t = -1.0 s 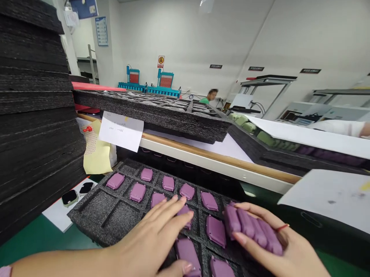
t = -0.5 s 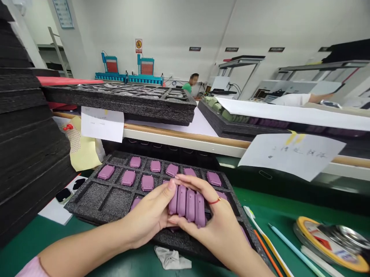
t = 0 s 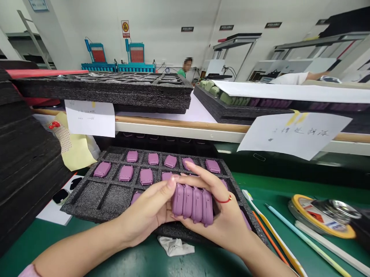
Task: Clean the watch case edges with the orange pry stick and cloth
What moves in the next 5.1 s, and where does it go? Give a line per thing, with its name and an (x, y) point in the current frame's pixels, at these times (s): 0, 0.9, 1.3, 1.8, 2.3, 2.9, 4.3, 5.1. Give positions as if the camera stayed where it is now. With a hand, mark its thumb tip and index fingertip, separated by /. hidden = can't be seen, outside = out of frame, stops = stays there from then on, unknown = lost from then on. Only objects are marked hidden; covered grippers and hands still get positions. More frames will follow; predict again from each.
stack of purple watch cases: (193, 204) (193, 205) (194, 205) (193, 203) (193, 203) (190, 198) (188, 191) (184, 197)
left hand: (182, 177)/(191, 195) (187, 184)/(192, 200) (203, 234)/(198, 199) (198, 225)/(189, 195) (199, 227)/(190, 194) (211, 234)/(205, 193) (217, 223)/(209, 192) (206, 207)/(208, 184)
right hand: (178, 209)/(187, 163) (176, 213)/(188, 161) (175, 220)/(190, 160) (176, 215)/(192, 159) (175, 215)/(193, 160) (177, 205)/(195, 144) (178, 205)/(185, 146) (194, 182)/(175, 152)

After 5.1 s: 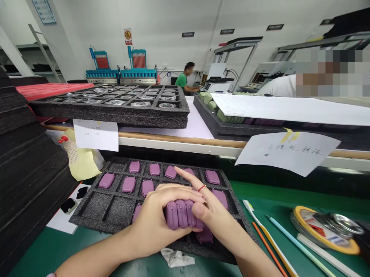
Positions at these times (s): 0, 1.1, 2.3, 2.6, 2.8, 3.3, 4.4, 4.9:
stack of purple watch cases: (183, 215) (184, 205) (190, 205) (189, 206) (188, 206) (185, 206) (181, 212) (181, 214)
orange pry stick: (269, 248) (269, 248) (269, 248) (269, 248) (269, 248) (269, 248) (266, 229) (361, 202)
left hand: (202, 225)/(204, 203) (196, 201)/(190, 194) (189, 208)/(193, 193) (190, 202)/(191, 193) (189, 201)/(191, 195) (197, 207)/(191, 188) (209, 227)/(181, 184) unknown
right hand: (191, 204)/(175, 167) (174, 208)/(190, 158) (176, 215)/(195, 156) (175, 215)/(196, 156) (174, 215)/(194, 156) (174, 212)/(189, 158) (259, 224)/(263, 227) (341, 209)/(338, 203)

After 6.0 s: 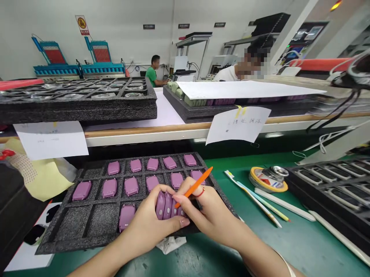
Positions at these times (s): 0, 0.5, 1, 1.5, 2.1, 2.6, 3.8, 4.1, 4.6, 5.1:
stack of purple watch cases: (169, 206) (169, 207) (168, 207) (171, 206) (169, 206) (171, 207) (171, 209) (167, 210) (156, 219) (159, 223)
orange pry stick: (194, 187) (193, 188) (192, 189) (299, 171) (231, 201) stops
yellow and white toothbrush: (252, 197) (252, 197) (252, 197) (252, 197) (242, 185) (229, 204) (255, 226) (266, 235) stops
left hand: (189, 220)/(175, 198) (190, 220)/(175, 199) (190, 218)/(176, 197) (190, 218)/(174, 195) (188, 213)/(171, 193) (188, 218)/(172, 195) (190, 223)/(175, 198) (188, 223)/(171, 190) (168, 209)/(167, 189) (144, 188)/(168, 183)
right hand: (177, 194)/(180, 209) (176, 195)/(177, 207) (175, 194)/(178, 207) (254, 168)/(238, 179) (246, 187)/(249, 189) (236, 217)/(224, 206) unknown

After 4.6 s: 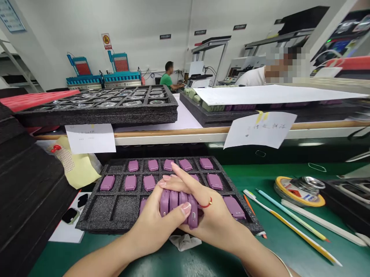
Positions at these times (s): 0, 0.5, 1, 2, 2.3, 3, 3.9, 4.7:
left hand: (190, 199)/(187, 184) (169, 177)/(187, 179) (210, 231)/(201, 203) (202, 224)/(198, 197) (198, 219)/(200, 199) (196, 220)/(179, 166) (196, 225)/(187, 182) (194, 215)/(184, 188)
right hand: (169, 212)/(172, 165) (169, 219)/(177, 162) (172, 217)/(179, 168) (200, 183)/(179, 158) (177, 215)/(172, 165) (177, 212)/(177, 188) (184, 222)/(187, 195) (193, 201)/(192, 210)

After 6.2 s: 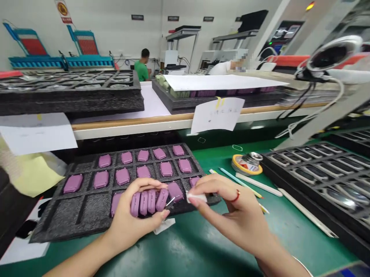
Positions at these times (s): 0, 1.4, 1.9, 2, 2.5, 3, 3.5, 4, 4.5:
stack of purple watch cases: (149, 202) (144, 201) (145, 203) (147, 202) (146, 200) (145, 199) (141, 201) (142, 206) (147, 210)
white cloth: (165, 225) (165, 225) (165, 225) (165, 225) (165, 225) (172, 246) (165, 199) (187, 200) (168, 248)
small white pad: (197, 198) (170, 190) (220, 164) (227, 169) (224, 189) stops
left hand: (167, 208)/(158, 186) (162, 208)/(158, 189) (161, 210)/(157, 186) (163, 210)/(159, 186) (163, 206)/(157, 184) (162, 207)/(155, 187) (161, 206)/(152, 179) (162, 217)/(152, 184) (162, 218)/(158, 185)
right hand: (194, 193)/(194, 194) (170, 187)/(170, 191) (215, 163)/(220, 161) (223, 169)/(230, 172) (199, 210)/(193, 210) (179, 231)/(173, 241) (160, 183)/(160, 192) (191, 187)/(192, 196) (139, 224)/(140, 165)

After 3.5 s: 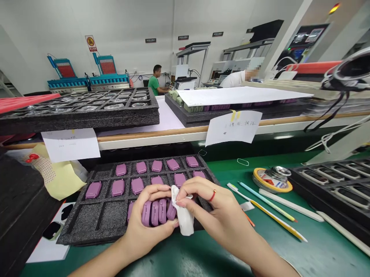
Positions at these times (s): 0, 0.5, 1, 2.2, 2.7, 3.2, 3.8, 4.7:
stack of purple watch cases: (158, 212) (161, 216) (165, 221) (162, 210) (158, 205) (157, 205) (158, 206) (159, 202)
white cloth: (183, 212) (205, 215) (187, 266) stops
clear protective film: hidden hidden hidden hidden hidden (156, 183) (179, 199) hidden
left hand: (178, 219)/(169, 190) (180, 230)/(170, 195) (181, 231)/(176, 196) (182, 227)/(181, 200) (158, 195)/(173, 199) (147, 191)/(174, 203) (149, 191)/(172, 192) (153, 184)/(171, 195)
right hand: (178, 195)/(178, 204) (210, 202)/(211, 211) (160, 234)/(156, 175) (161, 221)/(155, 174) (167, 211)/(172, 213) (159, 223)/(157, 184) (192, 213)/(182, 203) (162, 213)/(163, 187)

